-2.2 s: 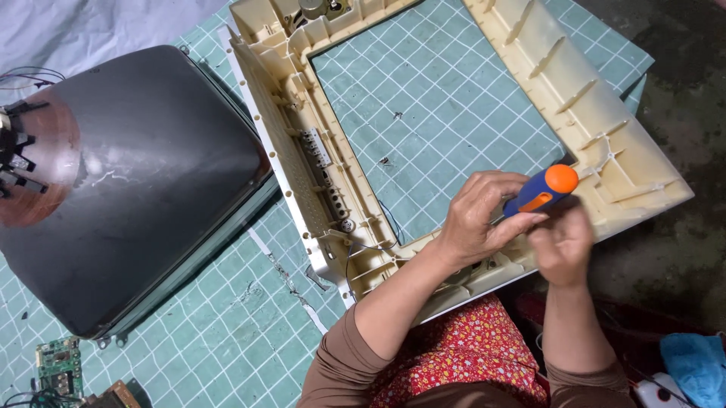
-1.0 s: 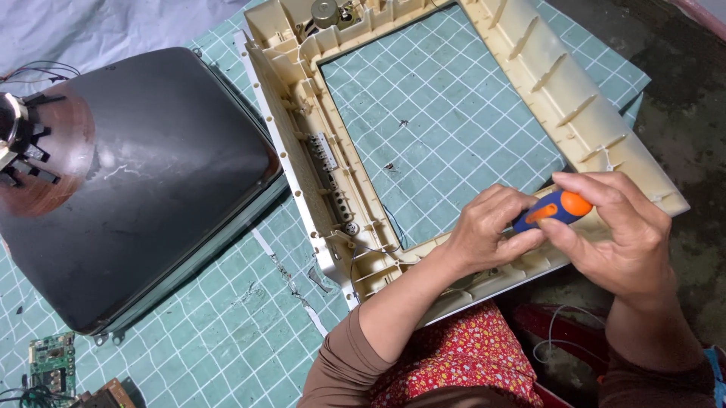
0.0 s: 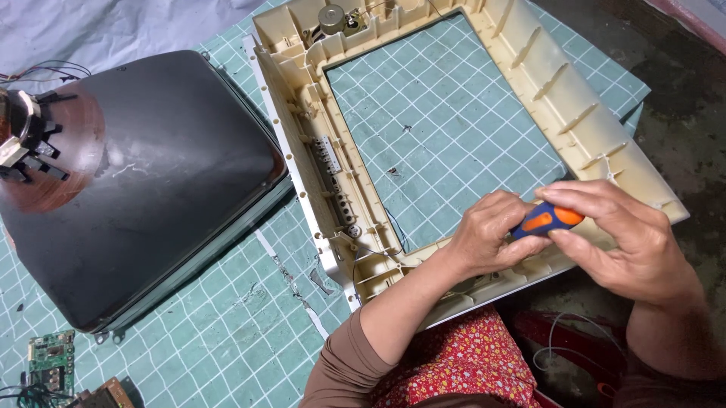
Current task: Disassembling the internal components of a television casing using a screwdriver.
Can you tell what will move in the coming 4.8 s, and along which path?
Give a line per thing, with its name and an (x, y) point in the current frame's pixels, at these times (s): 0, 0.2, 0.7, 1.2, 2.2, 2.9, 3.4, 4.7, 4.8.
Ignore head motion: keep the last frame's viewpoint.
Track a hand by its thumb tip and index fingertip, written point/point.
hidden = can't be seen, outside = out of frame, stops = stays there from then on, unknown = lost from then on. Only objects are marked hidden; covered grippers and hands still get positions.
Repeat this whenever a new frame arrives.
left hand: (547, 238)/(540, 212) (545, 235)/(530, 220) (543, 233)/(530, 220) (544, 234)/(530, 219) (547, 241)/(536, 216) (545, 233)/(535, 213) (542, 237)/(536, 198) stops
right hand: (551, 231)/(548, 194) (540, 240)/(545, 189) (541, 234)/(544, 186) (546, 234)/(538, 198) (556, 248)/(541, 197) (544, 229)/(543, 188) (558, 229)/(549, 192) (548, 228)/(544, 189) (545, 224)/(542, 192)

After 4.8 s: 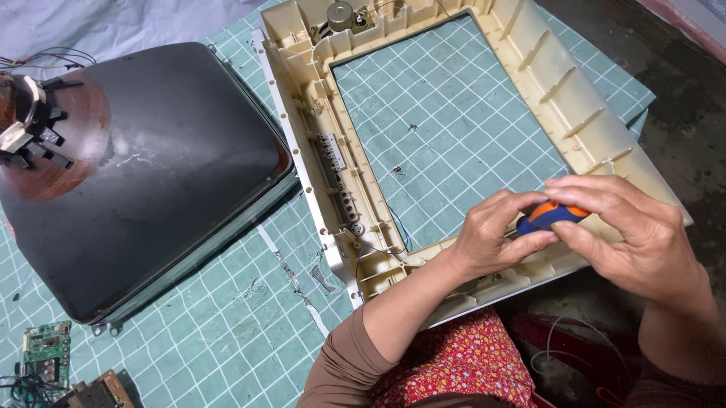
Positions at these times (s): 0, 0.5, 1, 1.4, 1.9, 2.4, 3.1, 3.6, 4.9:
blue and orange screwdriver: (542, 219) (543, 221) (542, 218) (543, 213) (541, 216) (543, 215) (535, 221) (539, 217) (509, 196)
left hand: (555, 238)/(544, 199) (555, 238)/(543, 206) (552, 236)/(543, 202) (550, 232)/(543, 195) (550, 233)/(542, 196) (554, 236)/(546, 199) (550, 237)/(535, 207) (555, 240)/(538, 200) (527, 213)/(506, 179)
right hand: (555, 226)/(554, 193) (555, 224)/(554, 191) (552, 231)/(551, 187) (563, 224)/(553, 181) (563, 228)/(550, 186) (557, 225)/(554, 182) (550, 232)/(545, 186) (572, 235)/(594, 174) (474, 241)/(485, 242)

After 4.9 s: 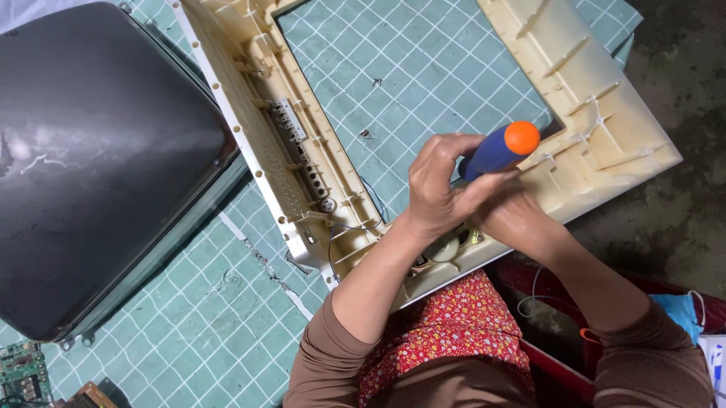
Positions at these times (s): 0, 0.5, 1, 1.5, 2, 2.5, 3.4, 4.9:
blue and orange screwdriver: (488, 156) (486, 153) (484, 149) (488, 164) (490, 154) (493, 153) (557, 215) (620, 250)
left hand: (508, 174)/(483, 136) (508, 168)/(481, 136) (502, 169)/(478, 135) (506, 179)/(484, 144) (507, 170)/(485, 138) (500, 171)/(485, 138) (553, 234)/(553, 195) (430, 190)/(442, 179)
right hand: (455, 202)/(467, 200) (452, 207)/(466, 202) (464, 187)/(475, 189) (413, 102)/(417, 95) (412, 88)/(410, 82) (577, 162)/(573, 160) (557, 251)/(599, 194) outside/(714, 294)

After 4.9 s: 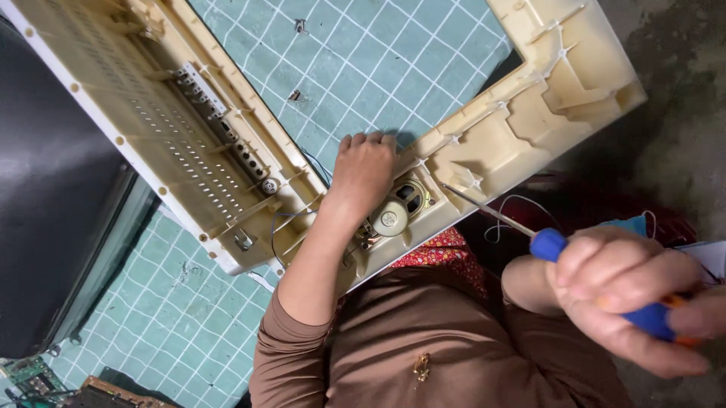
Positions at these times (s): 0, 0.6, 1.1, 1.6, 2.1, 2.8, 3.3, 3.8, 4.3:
blue and orange screwdriver: (556, 249) (528, 232) (507, 222) (502, 222) (492, 217) (480, 210) (470, 217) (497, 221) (476, 231)
left hand: (377, 155)/(391, 138) (430, 176)/(383, 185) (414, 181)/(392, 176) (410, 180)/(391, 177) (411, 180)/(392, 177) (412, 181)/(394, 172) (412, 185)/(398, 173) (409, 182)/(398, 169) (406, 181)/(397, 168)
right hand: (705, 388)/(637, 307) (663, 335)/(610, 282) (611, 309)/(569, 268) (601, 303)/(557, 266) (555, 287)/(525, 263) (557, 281)/(541, 285) (548, 283)/(524, 306) (600, 297)/(593, 302) (547, 306)/(561, 323)

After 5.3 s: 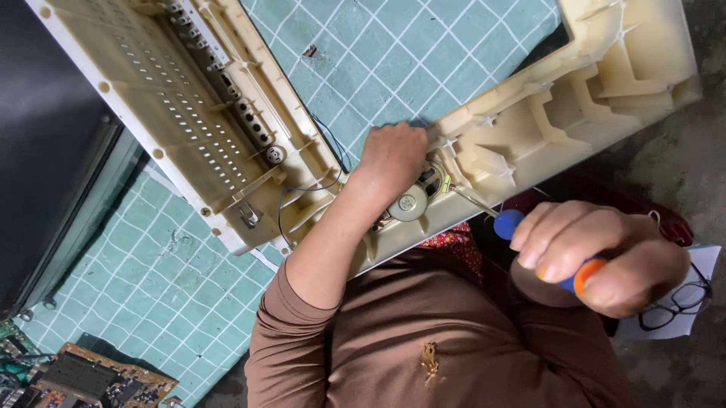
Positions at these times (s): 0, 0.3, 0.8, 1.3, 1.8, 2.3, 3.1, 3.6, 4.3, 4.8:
blue and orange screwdriver: (517, 229) (531, 239) (539, 228) (542, 229) (535, 224) (535, 231) (528, 234) (527, 236) (543, 238) (547, 226)
right hand: (614, 289)/(594, 290) (627, 345)/(607, 297) (667, 299)/(628, 289) (629, 335)/(607, 265) (634, 296)/(599, 260) (615, 305)/(581, 283) (662, 313)/(588, 286) (606, 326)/(595, 280) (585, 298)/(608, 251) (666, 295)/(598, 260)

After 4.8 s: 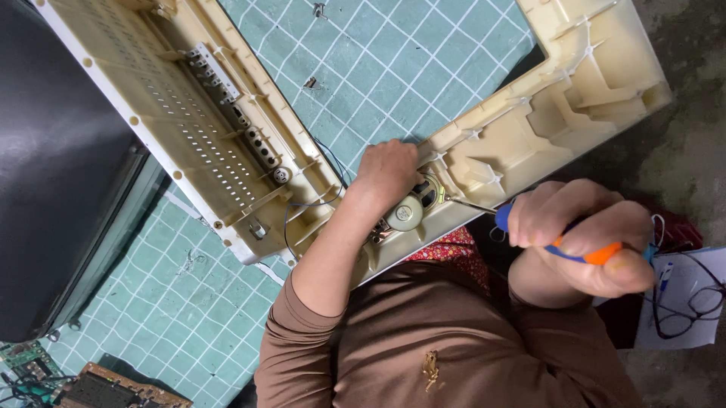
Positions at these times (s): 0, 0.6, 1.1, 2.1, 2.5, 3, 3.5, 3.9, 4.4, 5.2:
right hand: (622, 275)/(566, 251) (625, 270)/(583, 250) (604, 290)/(598, 239) (597, 286)/(569, 236) (554, 273)/(587, 231) (578, 265)/(609, 231) (593, 275)/(598, 243) (610, 267)/(611, 260) (590, 275)/(596, 258) (604, 269)/(590, 258)

